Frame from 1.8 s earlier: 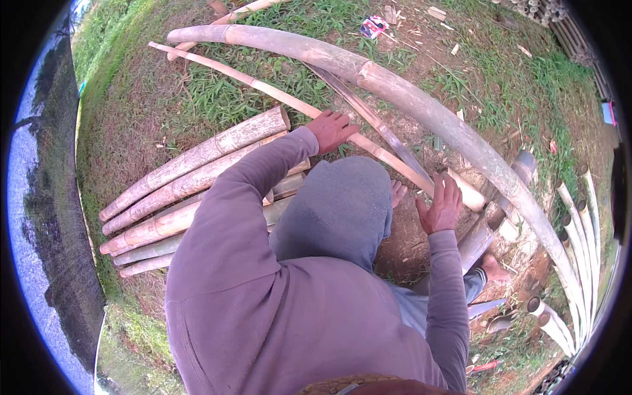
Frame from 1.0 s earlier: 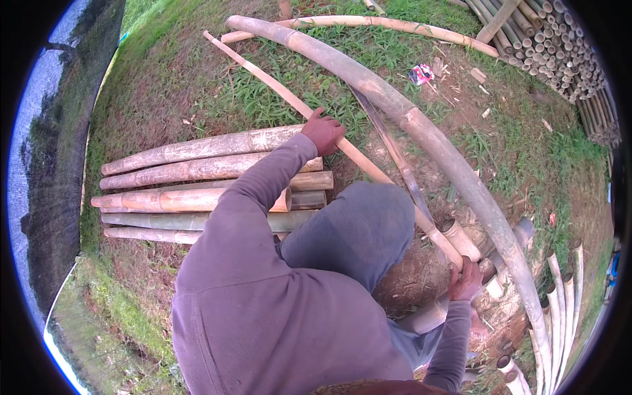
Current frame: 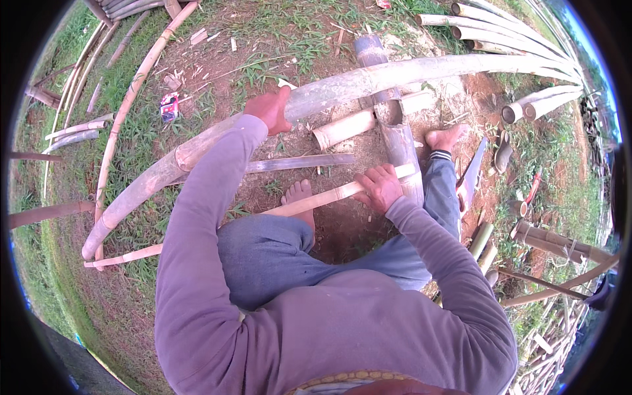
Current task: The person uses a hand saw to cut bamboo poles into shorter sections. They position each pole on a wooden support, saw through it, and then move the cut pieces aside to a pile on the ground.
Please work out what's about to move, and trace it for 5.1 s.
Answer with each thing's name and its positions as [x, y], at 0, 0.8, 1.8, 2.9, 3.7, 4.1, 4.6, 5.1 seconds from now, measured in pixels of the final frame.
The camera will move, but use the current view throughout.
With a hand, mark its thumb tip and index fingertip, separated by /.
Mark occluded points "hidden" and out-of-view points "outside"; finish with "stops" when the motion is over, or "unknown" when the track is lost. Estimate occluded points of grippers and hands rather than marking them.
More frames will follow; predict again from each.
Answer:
thin bamboo measuring strip: [265, 216] [208, 231] [171, 208] [209, 149] [223, 132] [225, 133] stops
long thick bamboo pole: [316, 96] [273, 111] [290, 103] [290, 103] [308, 95] [309, 93] [319, 90] [324, 94]
hand saw with orange handle: [471, 179] [471, 179] [471, 179] [471, 179] [468, 186] [467, 186] [474, 149] [437, 133]
left hand: [288, 129]/[286, 93] [222, 165]/[202, 132] [211, 201]/[199, 185] [225, 154]/[220, 134] [225, 143]/[227, 125] stops
right hand: [354, 198]/[357, 176] [345, 178]/[342, 159] [324, 150]/[321, 131] [293, 115]/[298, 99] [454, 207]/[460, 201] [449, 205]/[452, 199] [449, 190]/[458, 183] [399, 168]/[411, 147]

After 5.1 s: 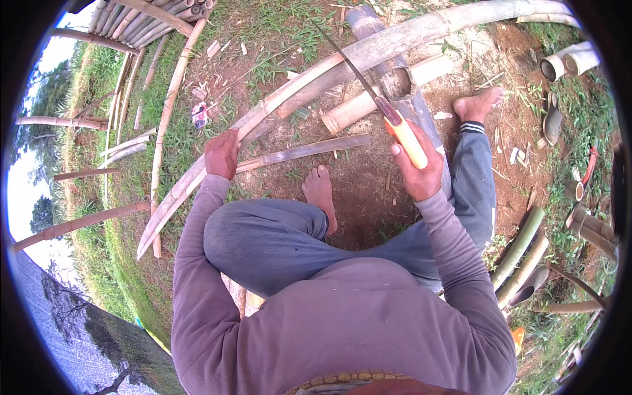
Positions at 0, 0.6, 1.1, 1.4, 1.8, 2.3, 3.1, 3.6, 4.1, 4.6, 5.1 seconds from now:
thin bamboo measuring strip: [233, 134] [235, 131] [237, 155] [278, 189] [251, 183] stops
long thick bamboo pole: [321, 79] [320, 77] [320, 77] [320, 77] [318, 76] [328, 69] [334, 68] [331, 69] [331, 70] [308, 80] [308, 80]
hand saw with orange handle: [378, 101] [365, 80] [369, 101] [362, 110] [354, 109] [370, 115] [343, 76] [356, 94] [364, 105] [330, 67] [332, 73]
left hand: [237, 144]/[236, 129] [238, 143]/[237, 128] [246, 157]/[241, 141] [275, 179]/[267, 159] [276, 123]/[270, 86] [293, 111]/[284, 86] [297, 109]/[288, 84] [296, 109]/[287, 85] [297, 110]/[288, 86] [206, 222]/[263, 144] outside
right hand: [394, 147]/[406, 120] [384, 117]/[394, 95] [390, 131]/[401, 109] [384, 130]/[397, 108] [386, 127]/[396, 107] [404, 164]/[413, 142] [389, 111]/[396, 95] [395, 130]/[404, 111] [397, 140]/[406, 120] [374, 93]/[381, 78] [372, 88]/[379, 75]

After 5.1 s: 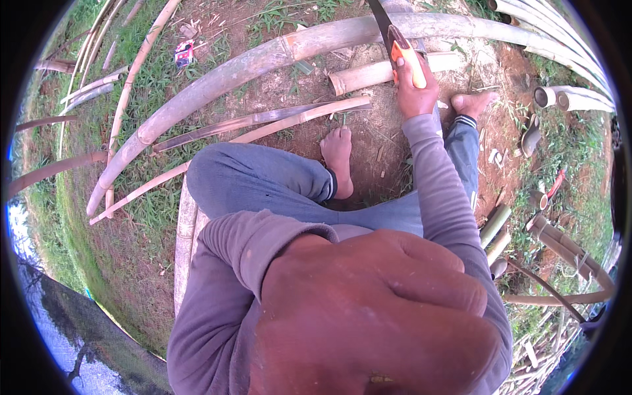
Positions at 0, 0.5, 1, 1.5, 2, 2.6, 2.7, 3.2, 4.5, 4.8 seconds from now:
long thick bamboo pole: [336, 35] [336, 35] [336, 35] [347, 32] [350, 29] [347, 29] [346, 31] [346, 30] [359, 40] [350, 39]
hand saw with orange handle: [389, 33] [385, 33] [385, 27] [382, 21] [390, 31] [401, 72] [409, 106] [408, 95] [392, 30] [409, 92]
left hand: outside outside [341, 57]/[320, 15] [303, 63]/[298, 36] [302, 58]/[302, 30] [299, 63]/[299, 36] [299, 62]/[299, 36] [299, 61]/[298, 35] [311, 69]/[304, 43] [308, 69]/[300, 46]
right hand: [398, 60]/[405, 51] [397, 59]/[405, 49] [396, 50]/[401, 45] [397, 46]/[404, 40] [409, 67]/[418, 55] [418, 119]/[428, 101] [424, 153]/[435, 133] [425, 140]/[435, 121] [410, 73]/[415, 61] [427, 132]/[435, 115]

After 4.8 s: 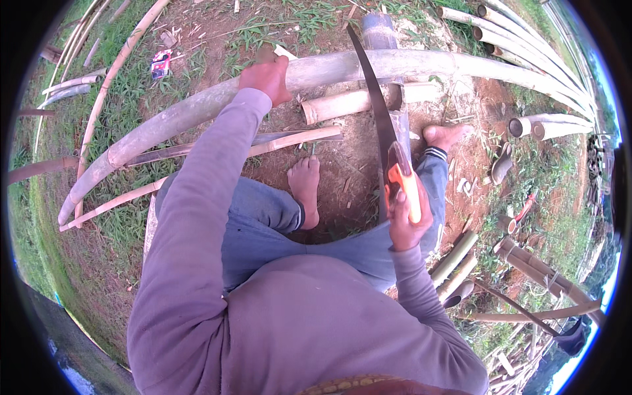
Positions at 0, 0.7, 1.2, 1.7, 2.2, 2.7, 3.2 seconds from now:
long thick bamboo pole: [333, 68] [346, 68] [343, 67] [339, 66] [332, 67] [340, 67] [327, 69]
hand saw with orange handle: [385, 133] [378, 53] [376, 56] [373, 60] [384, 131] [388, 115] [375, 73]
left hand: [286, 95]/[281, 70] [291, 94]/[288, 68] [292, 95]/[289, 66] [291, 92]/[289, 64] stops
right hand: [399, 176]/[409, 158] [390, 83]/[395, 73] [390, 95]/[397, 83] [391, 97]/[397, 86] [399, 191]/[408, 171] [400, 170]/[415, 151] [390, 108]/[399, 96]

